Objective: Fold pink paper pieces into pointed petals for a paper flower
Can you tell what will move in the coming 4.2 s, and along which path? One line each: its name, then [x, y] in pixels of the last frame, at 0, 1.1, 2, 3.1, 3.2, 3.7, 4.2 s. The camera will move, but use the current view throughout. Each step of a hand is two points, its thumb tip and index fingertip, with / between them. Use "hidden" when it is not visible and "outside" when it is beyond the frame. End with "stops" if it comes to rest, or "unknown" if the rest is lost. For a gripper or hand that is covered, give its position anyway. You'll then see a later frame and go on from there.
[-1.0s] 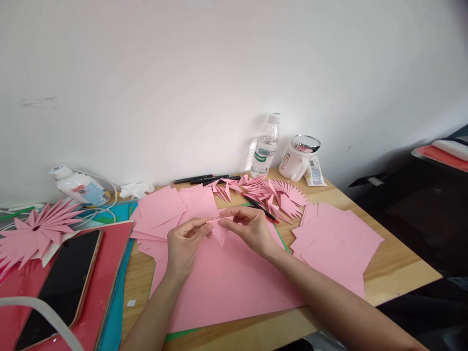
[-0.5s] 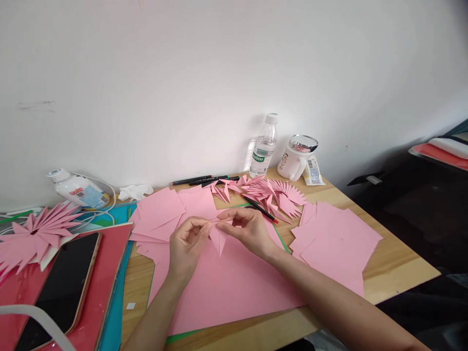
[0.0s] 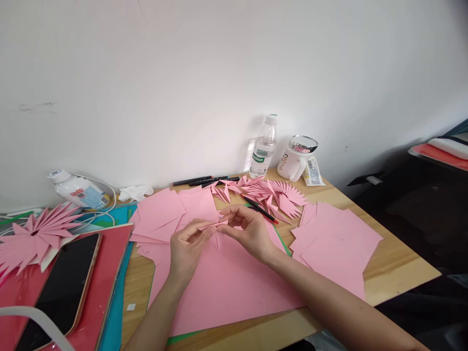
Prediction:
folded pink paper petal: [216, 231] [210, 225] [213, 220] [209, 220] [206, 222] [205, 228] [208, 229]
left hand: [216, 229]/[217, 226] [213, 226]/[204, 216] [216, 228]/[218, 234] [212, 225]/[212, 230] [211, 223]/[210, 228] stops
right hand: [218, 230]/[221, 216] [222, 225]/[218, 230] [217, 226]/[221, 228] [219, 227]/[221, 229] [217, 231]/[217, 229] [219, 235]/[214, 235] [217, 226]/[217, 228]

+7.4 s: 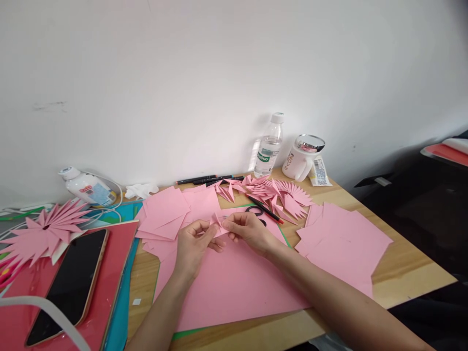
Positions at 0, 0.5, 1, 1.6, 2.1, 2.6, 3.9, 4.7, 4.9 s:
left hand: [220, 225]/[216, 233] [217, 218]/[225, 227] [224, 227]/[225, 234] [221, 225]/[218, 240] [222, 223]/[225, 240] [223, 230]/[219, 238] [224, 233]/[218, 235] [221, 226]/[219, 222] [220, 224]/[218, 219]
right hand: [221, 222]/[229, 233] [223, 220]/[226, 230] [224, 223]/[228, 228] [227, 222]/[232, 229] [225, 219]/[229, 224] [221, 230]/[226, 231] [226, 219]/[228, 221] [226, 221]/[224, 222] [225, 220]/[223, 220]

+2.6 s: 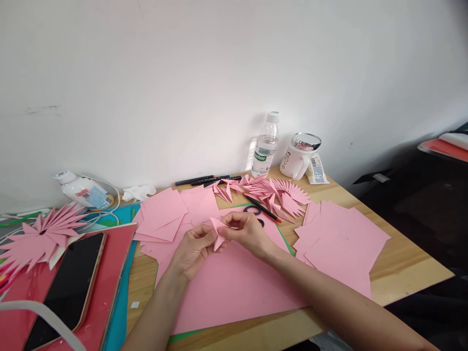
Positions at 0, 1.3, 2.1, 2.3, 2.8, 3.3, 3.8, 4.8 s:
folded pink paper petal: [219, 232] [219, 219] [216, 218] [216, 218] [212, 217] [217, 217] [222, 215] [222, 217]
left hand: [220, 231]/[216, 239] [221, 234]/[216, 236] [218, 227]/[216, 223] [217, 225]/[215, 220] [211, 222]/[205, 218] [214, 228]/[214, 222] [217, 226]/[214, 217] [222, 228]/[219, 223]
right hand: [218, 232]/[223, 232] [223, 220]/[225, 222] [223, 222]/[221, 223] [222, 221]/[220, 221] [218, 226]/[218, 223] [219, 226]/[220, 224] [221, 218]/[224, 223] [220, 221]/[222, 227]

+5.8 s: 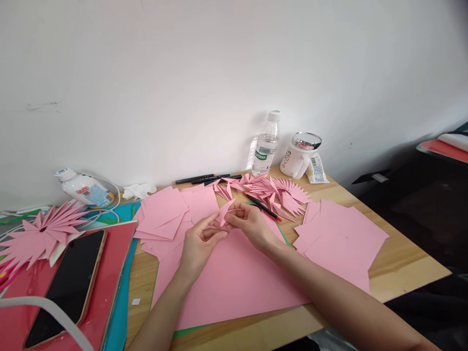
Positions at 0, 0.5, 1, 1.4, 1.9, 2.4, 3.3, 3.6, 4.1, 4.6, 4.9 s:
folded pink paper petal: [224, 214] [224, 213] [224, 212] [218, 217] [214, 218] [212, 219] [217, 217] [219, 215] [223, 215] [223, 215] [219, 216]
left hand: [227, 232]/[221, 215] [222, 227]/[223, 220] [222, 225]/[220, 222] [220, 223]/[218, 216] [219, 223]/[210, 219] [217, 220]/[213, 213] [219, 222]/[214, 210] [221, 223]/[218, 211] [217, 228]/[221, 216] [213, 231]/[222, 219] [215, 233]/[224, 227]
right hand: [223, 216]/[228, 215] [222, 221]/[226, 221] [222, 217]/[227, 218] [224, 220]/[219, 225] [222, 222]/[220, 220] [223, 226]/[222, 231] [227, 221]/[227, 224] [227, 221]/[221, 224] [228, 222]/[220, 225] [226, 226]/[219, 229] [222, 224]/[221, 227]

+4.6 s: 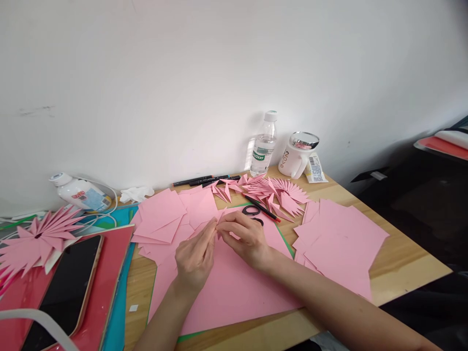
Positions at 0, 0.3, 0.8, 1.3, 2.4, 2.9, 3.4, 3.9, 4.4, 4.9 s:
left hand: [211, 235]/[219, 222] [213, 236]/[222, 229] [211, 223]/[217, 229] [217, 225]/[220, 233] [210, 225]/[213, 227] [216, 231]/[215, 236] [216, 230]/[217, 239] [215, 227]/[223, 232] [224, 231]/[223, 220] [218, 226]/[224, 224]
right hand: [224, 228]/[216, 232] [219, 227]/[218, 230] [224, 224]/[219, 227] [217, 231]/[217, 221] [218, 228]/[217, 226] [219, 231]/[221, 231] [220, 233]/[223, 231] [222, 222]/[225, 227] [222, 219]/[227, 224] [223, 223]/[229, 221]

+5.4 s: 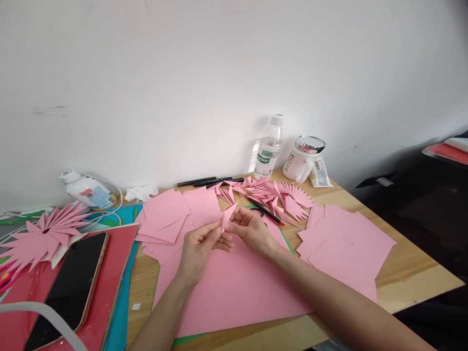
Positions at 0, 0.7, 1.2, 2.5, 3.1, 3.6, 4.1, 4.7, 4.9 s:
folded pink paper petal: [227, 216] [227, 215] [225, 215] [224, 223] [226, 221] [226, 223] [225, 223] [220, 222] [221, 223]
left hand: [225, 231]/[226, 221] [223, 231]/[227, 223] [222, 229]/[226, 229] [221, 228]/[224, 230] [221, 228]/[225, 232] [223, 231]/[226, 232] [224, 230]/[227, 235] [220, 224]/[220, 233] [222, 226]/[222, 232]

